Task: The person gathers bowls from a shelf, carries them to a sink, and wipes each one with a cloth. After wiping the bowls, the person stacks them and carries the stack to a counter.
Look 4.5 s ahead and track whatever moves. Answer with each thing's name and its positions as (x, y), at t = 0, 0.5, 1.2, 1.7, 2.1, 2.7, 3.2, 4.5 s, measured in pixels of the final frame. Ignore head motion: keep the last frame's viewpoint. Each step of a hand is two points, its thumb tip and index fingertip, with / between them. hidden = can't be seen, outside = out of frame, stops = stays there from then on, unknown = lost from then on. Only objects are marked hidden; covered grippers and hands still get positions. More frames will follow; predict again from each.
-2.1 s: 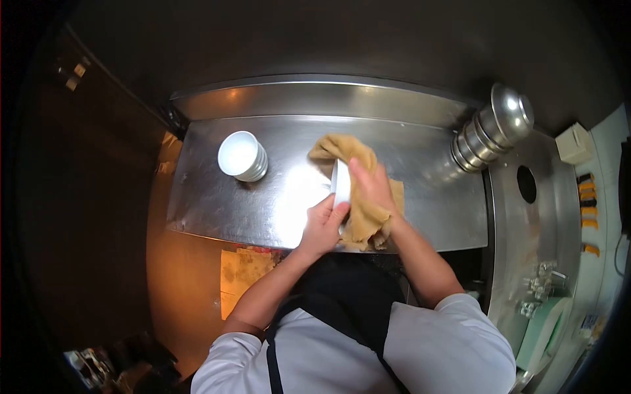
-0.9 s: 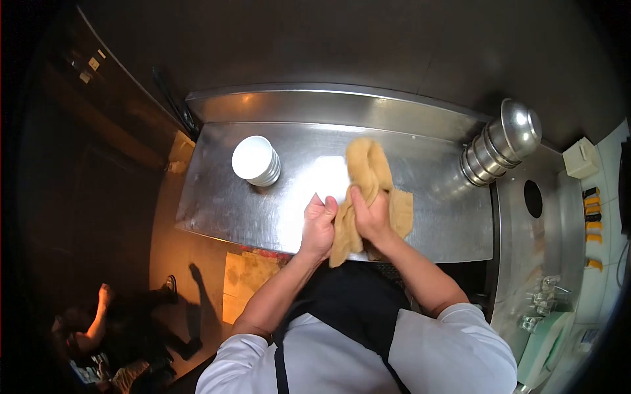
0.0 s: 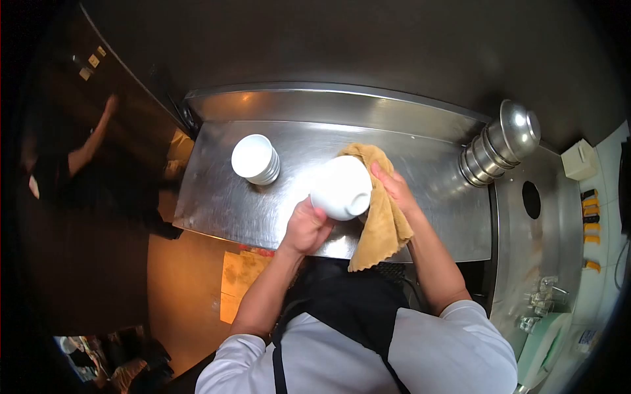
white bowl: (341, 187) (321, 200) (320, 210) (309, 217) (311, 207) (304, 210) (320, 228) hidden
tan wiping cloth: (380, 212) (344, 209) (344, 216) (338, 219) (338, 209) (333, 215) (331, 202) (347, 198)
left hand: (321, 204)/(337, 185) (311, 181)/(326, 176) (315, 186)/(325, 183) (307, 191)/(323, 186) (309, 194)/(319, 183) (290, 192)/(315, 189) (302, 192)/(327, 191) (331, 200)/(337, 189)
right hand: (371, 162)/(360, 157) (347, 232)/(329, 221) (318, 241)/(314, 225) (313, 245)/(306, 227) (318, 243)/(312, 229) (315, 251)/(308, 224) (322, 234)/(317, 204) (328, 209)/(338, 182)

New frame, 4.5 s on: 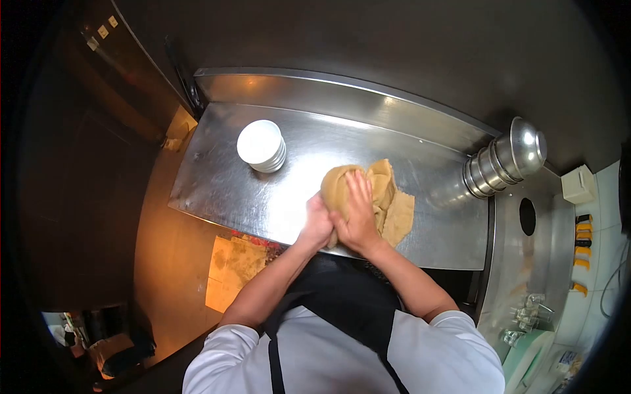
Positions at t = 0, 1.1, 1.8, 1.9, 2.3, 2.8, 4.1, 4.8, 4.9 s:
white bowl: hidden (247, 140) (243, 187) (227, 209) (151, 298) (122, 306) (86, 329) (95, 358) (98, 362)
stack of white bowls: (262, 147) (262, 147) (244, 194) (227, 217) (153, 305) (124, 314) (87, 332) (95, 358) (98, 362)
tan wiping cloth: (355, 195) (375, 156) (375, 156) (375, 156) hidden hidden hidden hidden hidden
left hand: (338, 195)/(345, 185) (252, 156)/(245, 138) (219, 215)/(222, 182) (207, 237)/(210, 202) (143, 310)/(153, 286) (116, 318)/(123, 300) (89, 336)/(92, 328) (100, 367)/(102, 359) (102, 371)/(104, 363)
right hand: (337, 204)/(349, 178) (300, 127)/(297, 131) (258, 175)/(255, 176) (237, 196)/(235, 197) (136, 276)/(150, 287) (118, 306)/(121, 306) (82, 331)/(85, 332) (92, 359)/(95, 360) (95, 364)/(98, 364)

